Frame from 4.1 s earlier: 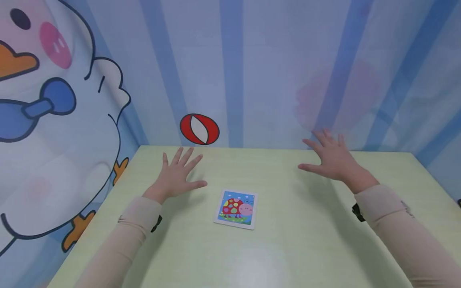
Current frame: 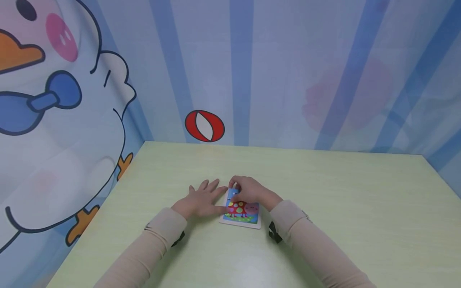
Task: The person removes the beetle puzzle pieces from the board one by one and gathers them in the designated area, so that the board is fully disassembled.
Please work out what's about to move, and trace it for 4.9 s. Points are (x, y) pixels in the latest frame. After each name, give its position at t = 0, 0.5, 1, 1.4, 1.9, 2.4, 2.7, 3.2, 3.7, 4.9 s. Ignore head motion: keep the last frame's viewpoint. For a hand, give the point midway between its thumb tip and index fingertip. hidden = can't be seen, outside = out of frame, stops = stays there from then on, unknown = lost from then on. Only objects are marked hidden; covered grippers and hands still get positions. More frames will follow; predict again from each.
blue corner puzzle piece with a yellow tab: (233, 193) (234, 192) (258, 182) (279, 179) (285, 181) stops
right hand: (230, 190) (232, 185) (256, 175) (275, 173) (280, 174) (281, 175) (280, 174) (268, 169) (247, 179) (238, 194)

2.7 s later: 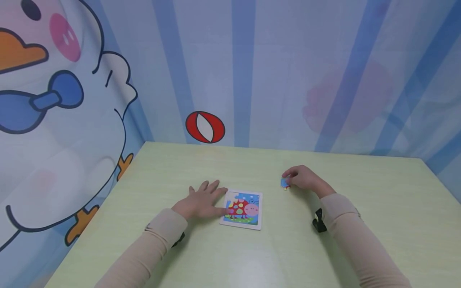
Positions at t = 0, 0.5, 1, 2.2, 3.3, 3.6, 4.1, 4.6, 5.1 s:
blue edge puzzle piece with two side tabs: (244, 198) (244, 198) (244, 198) (243, 197) (242, 195) (243, 194) (269, 181) (296, 177) (306, 182)
right hand: (280, 176) (268, 171) (247, 180) (238, 196) (239, 191) (241, 188) (265, 175) (288, 170) (298, 174)

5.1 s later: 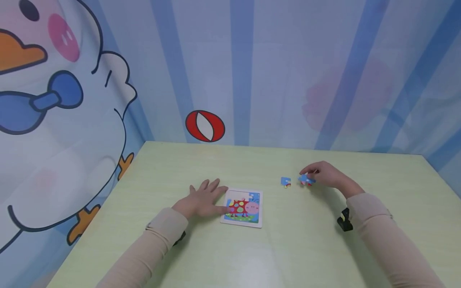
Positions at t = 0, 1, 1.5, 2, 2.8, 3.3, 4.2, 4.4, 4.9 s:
right hand: (298, 172) (298, 175) (295, 169) (277, 168) (252, 186) (249, 196) (248, 198) (248, 198) (249, 193)

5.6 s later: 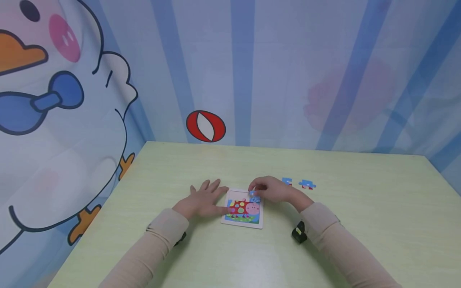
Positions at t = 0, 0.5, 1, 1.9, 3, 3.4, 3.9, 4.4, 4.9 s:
blue corner puzzle piece with a pink tab: (255, 197) (266, 193) (291, 185) (328, 185) stops
right hand: (250, 188) (261, 184) (284, 178) (316, 176) (316, 179) (317, 176) (301, 170) (272, 172) (246, 185)

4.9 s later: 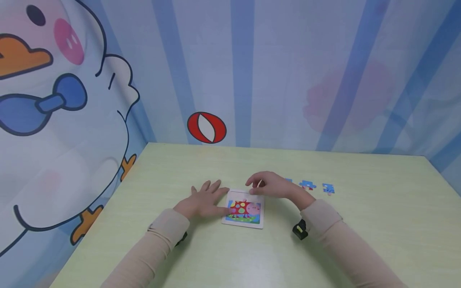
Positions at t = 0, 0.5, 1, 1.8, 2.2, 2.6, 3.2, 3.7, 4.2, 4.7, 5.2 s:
red, yellow and blue edge puzzle piece: (234, 206) (234, 206) (233, 206) (233, 205) (233, 205) (234, 204) (233, 204) (234, 204) (245, 202) (269, 198) (280, 201)
right hand: (247, 186) (234, 194) (233, 199) (235, 202) (234, 202) (234, 200) (233, 197) (234, 196) (246, 195) (265, 192) (276, 193)

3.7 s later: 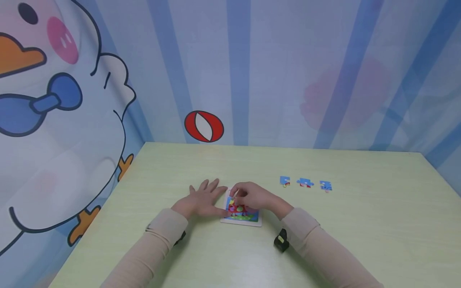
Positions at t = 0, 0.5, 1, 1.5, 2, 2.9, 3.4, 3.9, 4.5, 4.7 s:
red, yellow and blue edge puzzle piece: (232, 202) (243, 201) (267, 196) (278, 199) (283, 200) stops
right hand: (232, 195) (244, 193) (263, 190) (274, 191) (279, 192) (281, 192) (278, 187) (263, 187) (247, 191) (244, 193)

